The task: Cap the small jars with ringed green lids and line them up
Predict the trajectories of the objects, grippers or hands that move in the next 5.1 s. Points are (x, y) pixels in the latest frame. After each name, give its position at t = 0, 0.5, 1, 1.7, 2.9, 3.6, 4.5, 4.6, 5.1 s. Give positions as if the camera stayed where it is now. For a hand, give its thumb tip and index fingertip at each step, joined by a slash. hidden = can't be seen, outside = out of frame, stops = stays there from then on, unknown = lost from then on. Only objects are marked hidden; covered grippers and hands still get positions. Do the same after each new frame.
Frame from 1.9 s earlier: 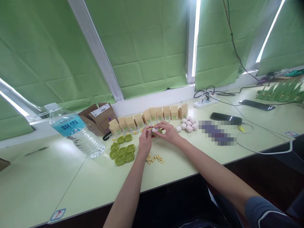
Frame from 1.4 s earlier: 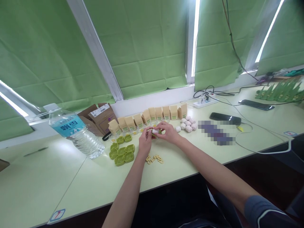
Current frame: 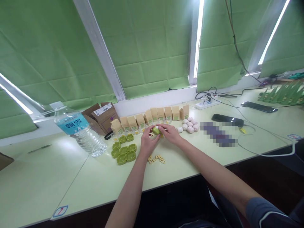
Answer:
small clear jar: hidden hidden hidden hidden (167, 127) (161, 124) (159, 125) stops
left hand: (159, 134)/(156, 126) (155, 133)/(152, 125) (157, 134)/(154, 126) (153, 133)/(151, 125) (155, 134)/(152, 126) (153, 132)/(150, 124) (155, 133)/(153, 126) (156, 133)/(154, 126) (158, 134)/(155, 126)
right hand: (159, 127)/(155, 126) (161, 128)/(154, 129) (162, 125)/(156, 122) (169, 126)/(168, 117) (165, 129)/(165, 120) (160, 129)/(159, 119) stops

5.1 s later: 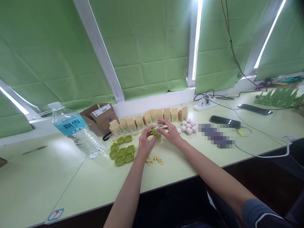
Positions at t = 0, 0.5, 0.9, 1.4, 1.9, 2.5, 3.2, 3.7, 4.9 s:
small clear jar: (159, 128) (158, 129) (158, 130) (155, 133) (156, 133) (157, 133) (156, 136) stops
small jar capped with green lid: (158, 136) (158, 136) hidden hidden hidden hidden (162, 131) (161, 134) (161, 135)
left hand: (157, 135)/(154, 127) (158, 135)/(155, 127) (154, 133)/(151, 128) (149, 131)/(151, 127) (153, 132)/(152, 129) (151, 131)/(152, 130) (157, 138)/(156, 130) (154, 137)/(154, 129) (155, 136)/(155, 130)
right hand: (158, 129)/(157, 121) (158, 130)/(155, 125) (157, 134)/(154, 124) (155, 138)/(152, 124) (154, 139)/(152, 129) (153, 140)/(153, 130) (165, 135)/(161, 127) (165, 139)/(158, 131) (158, 140)/(155, 130)

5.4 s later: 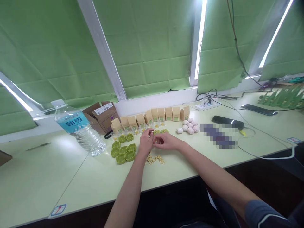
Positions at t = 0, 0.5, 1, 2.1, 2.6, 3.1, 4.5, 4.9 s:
green plastic lid: (132, 147) (132, 147) (132, 147) (132, 147) (132, 147) (134, 144) (153, 131) (156, 133)
small yellow ring: hidden hidden (155, 157) (157, 146) (155, 145) (155, 145) (156, 130) (158, 132)
left hand: (152, 133)/(155, 131) (152, 133)/(155, 132) (154, 135)/(157, 133) (155, 134)/(159, 133) (138, 146)/(139, 141) (137, 145)/(138, 144) (156, 134)/(155, 125) (159, 137)/(157, 128)
right hand: (155, 146)/(155, 145) (157, 159)/(155, 152) (156, 158)/(157, 155) (156, 150)/(157, 148) (156, 148)/(156, 148) (156, 149)/(154, 148) (156, 133)/(155, 130) (158, 132)/(157, 132)

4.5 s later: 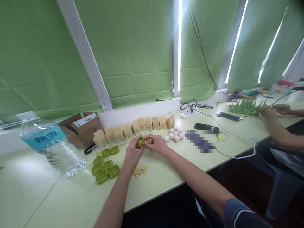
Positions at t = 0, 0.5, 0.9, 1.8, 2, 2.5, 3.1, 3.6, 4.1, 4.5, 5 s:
left hand: (143, 145)/(142, 136) (147, 148)/(144, 139) stops

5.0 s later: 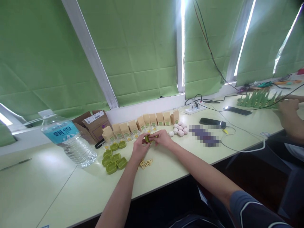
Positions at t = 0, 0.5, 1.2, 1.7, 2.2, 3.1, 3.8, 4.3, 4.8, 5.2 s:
left hand: (150, 143)/(150, 134) (149, 138)/(149, 132) (148, 136)/(147, 132) (148, 137)/(148, 133) (149, 137)/(148, 133) (149, 137)/(148, 134) stops

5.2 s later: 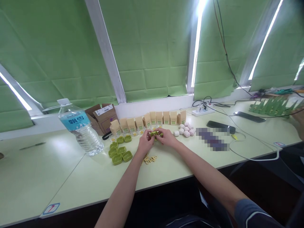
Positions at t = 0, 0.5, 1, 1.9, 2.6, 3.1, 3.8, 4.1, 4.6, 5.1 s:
small white egg: (176, 134) (176, 134) (176, 134) (176, 134) (176, 134) (176, 134) (175, 133) (175, 133) (163, 127) (157, 132)
right hand: (156, 136)/(153, 133) (156, 136)/(153, 133) (156, 136)/(153, 133) (156, 136)/(154, 134) (156, 136)/(155, 135) (156, 136)/(155, 135) (173, 131)/(173, 129) (173, 134)/(176, 134) (161, 129)/(161, 126) (158, 129)/(157, 129)

